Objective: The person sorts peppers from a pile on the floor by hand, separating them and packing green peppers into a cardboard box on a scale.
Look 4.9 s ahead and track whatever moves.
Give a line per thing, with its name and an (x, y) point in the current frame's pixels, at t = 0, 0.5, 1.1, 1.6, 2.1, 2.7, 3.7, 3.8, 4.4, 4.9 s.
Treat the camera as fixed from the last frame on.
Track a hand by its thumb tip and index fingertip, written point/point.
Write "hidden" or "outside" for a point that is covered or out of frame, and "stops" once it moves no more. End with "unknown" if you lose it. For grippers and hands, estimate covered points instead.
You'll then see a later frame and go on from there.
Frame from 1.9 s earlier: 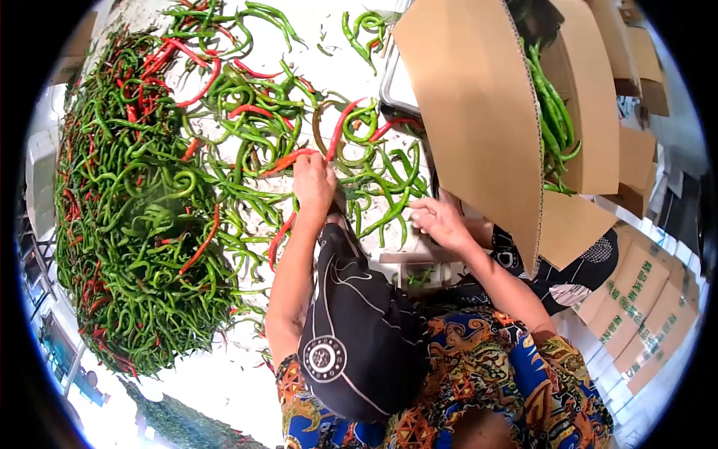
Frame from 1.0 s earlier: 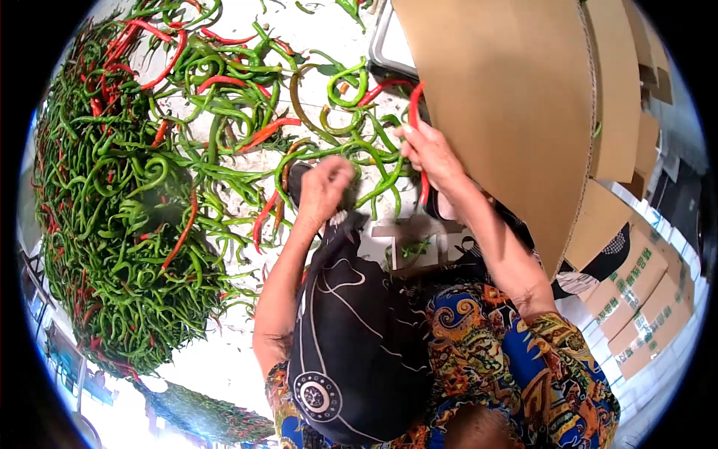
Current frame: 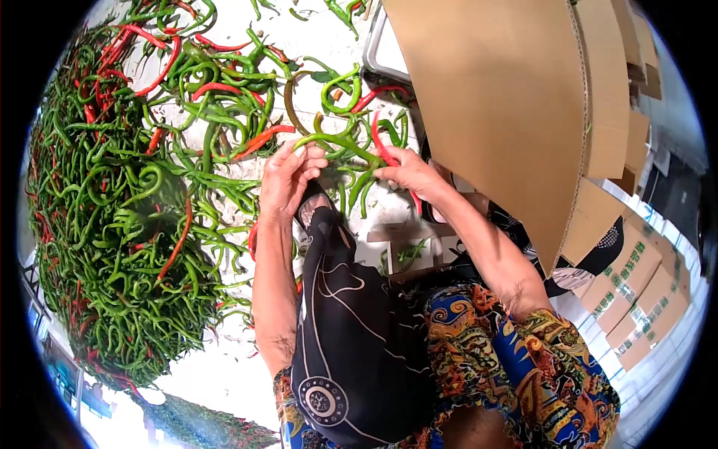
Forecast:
bunch of red peppers: (392, 161) (386, 158) (395, 163) (415, 164) (393, 167) (365, 171) (347, 122) (351, 117) (368, 137) (394, 153)
long green pepper: (342, 143) (348, 145) (342, 154) (654, 117) hidden hidden hidden hidden hidden hidden
orange-red pepper: (265, 137) (265, 137) (265, 137) (265, 137) (265, 137) (265, 137) (265, 137) (265, 137) (260, 136) (288, 153)
left hand: (299, 149)/(311, 139) (312, 149)/(328, 129) (319, 137)/(331, 131) outside (256, 245)/(251, 241) (275, 231)/(269, 230) (325, 187)/(309, 155) (319, 184)/(317, 160) (257, 164)/(250, 145) (296, 163)/(296, 151)
right hand: (375, 172)/(371, 159) (375, 180)/(364, 185) (381, 173)/(367, 184) (399, 164)/(395, 169) (374, 169)/(373, 171) (348, 176)/(347, 180) (338, 116)/(330, 111) (351, 103)/(340, 94) (343, 133)/(353, 131) (370, 140)/(378, 145)

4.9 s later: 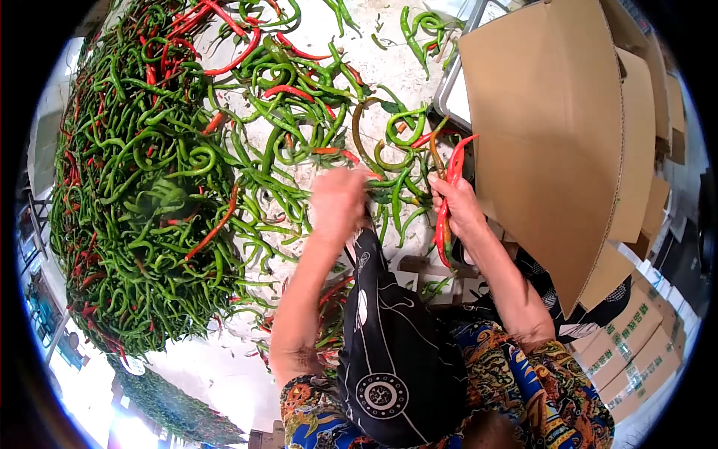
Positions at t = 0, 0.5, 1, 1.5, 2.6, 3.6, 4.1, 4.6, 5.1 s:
bunch of red peppers: (448, 193) (450, 188) (441, 183) (442, 184) (433, 174) (289, 335) hidden hidden hidden
curved brownish pepper: (356, 132) (365, 117) (423, 165) (419, 158) (430, 143) hidden hidden hidden hidden
orange-red pepper: (365, 174) (373, 210) stops
left hand: (359, 183)/(362, 172) (370, 129)/(356, 135) (380, 152)/(376, 150) (337, 132)/(338, 130) (434, 189)/(405, 145) (307, 341)/(302, 348) (346, 204)/(342, 200) (440, 191)/(438, 189) (360, 126)/(366, 113)
right hand: (429, 178)/(435, 183) (429, 175)/(430, 177) (422, 192)/(420, 184) (423, 188)/(424, 187) (423, 166)/(416, 161) (390, 245)/(384, 239) (190, 392)/(171, 343) (277, 430)/(288, 380) (423, 223)/(412, 223)

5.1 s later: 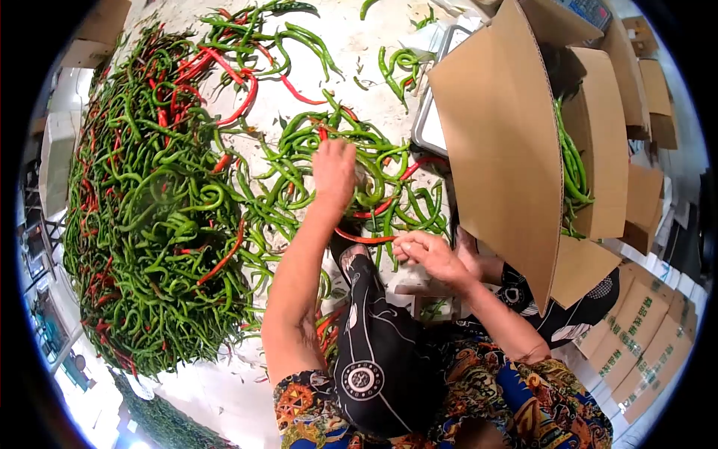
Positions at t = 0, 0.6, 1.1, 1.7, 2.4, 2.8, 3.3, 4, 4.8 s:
green-brown pepper: hidden (361, 147) (349, 186) (425, 199) hidden hidden hidden hidden hidden
bunch of green peppers: hidden hidden hidden hidden (404, 152) (425, 194) (424, 207) (427, 209) (428, 218)
thick curved green pepper: hidden (348, 119) (348, 119) (348, 119) (348, 119) (348, 119) (348, 119) (337, 120) (472, 78)
left hand: (346, 163)/(350, 151) (331, 168)/(335, 165) (345, 210)/(356, 202) (376, 195)/(371, 190) (393, 160)/(381, 167) (376, 163)/(370, 156) (358, 153)/(358, 149) (347, 152)/(349, 138) (447, 94)/(451, 56)
right hand: (405, 244)/(397, 246) (409, 229)/(399, 231) (405, 230)/(395, 233) (420, 219)/(419, 215) (423, 201)/(415, 198) (447, 192)/(435, 184) (433, 196)/(426, 187) (429, 197)/(422, 190) (439, 200)/(422, 201)

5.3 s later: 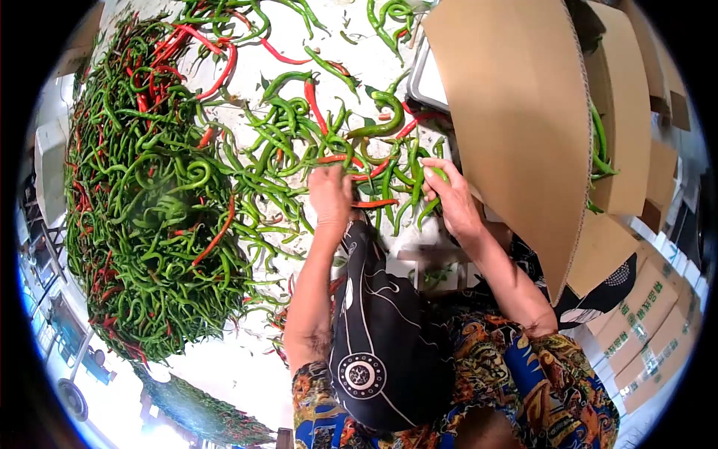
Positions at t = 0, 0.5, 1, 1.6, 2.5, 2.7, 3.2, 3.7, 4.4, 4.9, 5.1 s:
orange-red pepper: (372, 204) (380, 188) (385, 189) (385, 189) (385, 189) (385, 189) (385, 189) hidden hidden hidden hidden
bunch of green peppers: (430, 184) (409, 175) (431, 172) (396, 184) (413, 178) (405, 180) (412, 174) (409, 172) (418, 171) stops
left hand: (345, 176)/(340, 169) (388, 190)/(386, 183) (323, 200)/(315, 194) (384, 211)/(374, 206) (287, 144)/(273, 144) (334, 164)/(326, 168) (296, 121)/(284, 120) (278, 94)/(270, 86) (374, 168)/(369, 156) (274, 132)/(268, 127) (279, 149)/(272, 146)
right hand: (427, 171)/(421, 164) (405, 182)/(411, 158) (427, 160)/(429, 148) (399, 184)/(402, 164) (409, 174)/(409, 159) (399, 177)/(400, 160) (402, 176)/(403, 166) (403, 177)/(401, 163) (410, 174)/(413, 161) stops

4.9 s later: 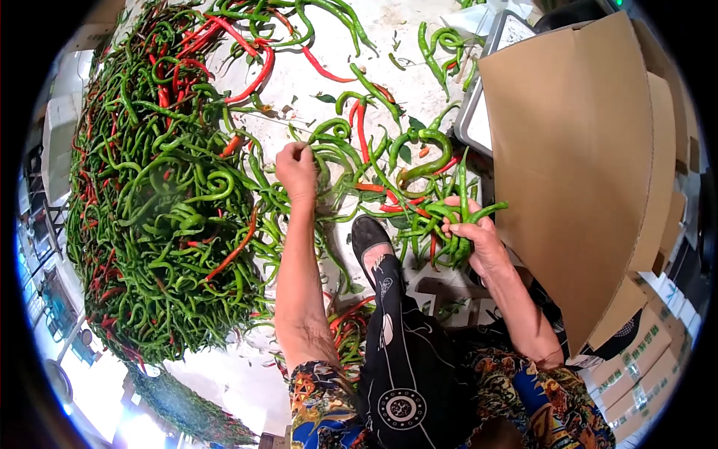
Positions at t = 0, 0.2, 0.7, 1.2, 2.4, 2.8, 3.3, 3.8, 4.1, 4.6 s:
bunch of green peppers: (458, 222) (459, 220) (458, 227) (458, 230) (449, 233) (448, 239) (444, 243) (443, 238) (454, 227) (473, 220)
left hand: (307, 151)/(301, 144) (313, 171)/(305, 167) (320, 185)/(313, 171) (335, 202)/(331, 181) (309, 225)/(302, 217) (277, 220)/(273, 217) (339, 244)/(326, 243) (359, 234)/(356, 215) (433, 242)/(440, 219) (400, 228)/(399, 205)
right hand: (454, 227)/(448, 204) (456, 224)/(452, 205) (455, 223)/(453, 207) (446, 227)/(447, 211) (441, 233)/(443, 215) (442, 231)/(444, 214) (436, 236)/(437, 221) (430, 240)/(434, 217) (445, 224)/(451, 204) (466, 215)/(471, 198)

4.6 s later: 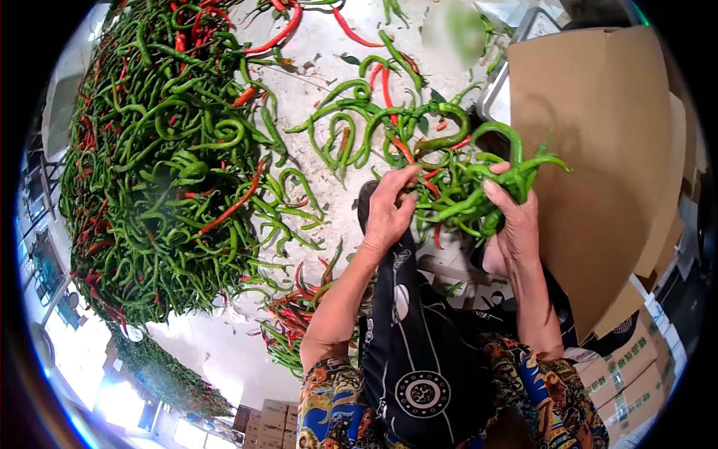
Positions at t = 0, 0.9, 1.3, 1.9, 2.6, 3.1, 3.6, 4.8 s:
bunch of green peppers: (494, 191) (494, 195) (476, 201) (470, 201) (471, 204) (478, 203) (506, 215) (602, 378)
hooked green pepper: (297, 175) (297, 175) (298, 178) (333, 135) (365, 112) (419, 164) (388, 226) (652, 382)
left hand: (413, 194)/(416, 171) (338, 189)/(321, 179) (316, 187)/(295, 180) (346, 156)/(337, 148) (371, 133)/(364, 120) (386, 177)/(382, 154) (357, 203)/(370, 177) (594, 367)/(593, 324)
right hand: (488, 184)/(493, 169) (495, 187)/(496, 177) (469, 194)/(469, 188) (458, 201)/(458, 191) (463, 200)/(461, 191) (470, 200)/(465, 186) (522, 201)/(511, 177) (585, 416)/(588, 377)

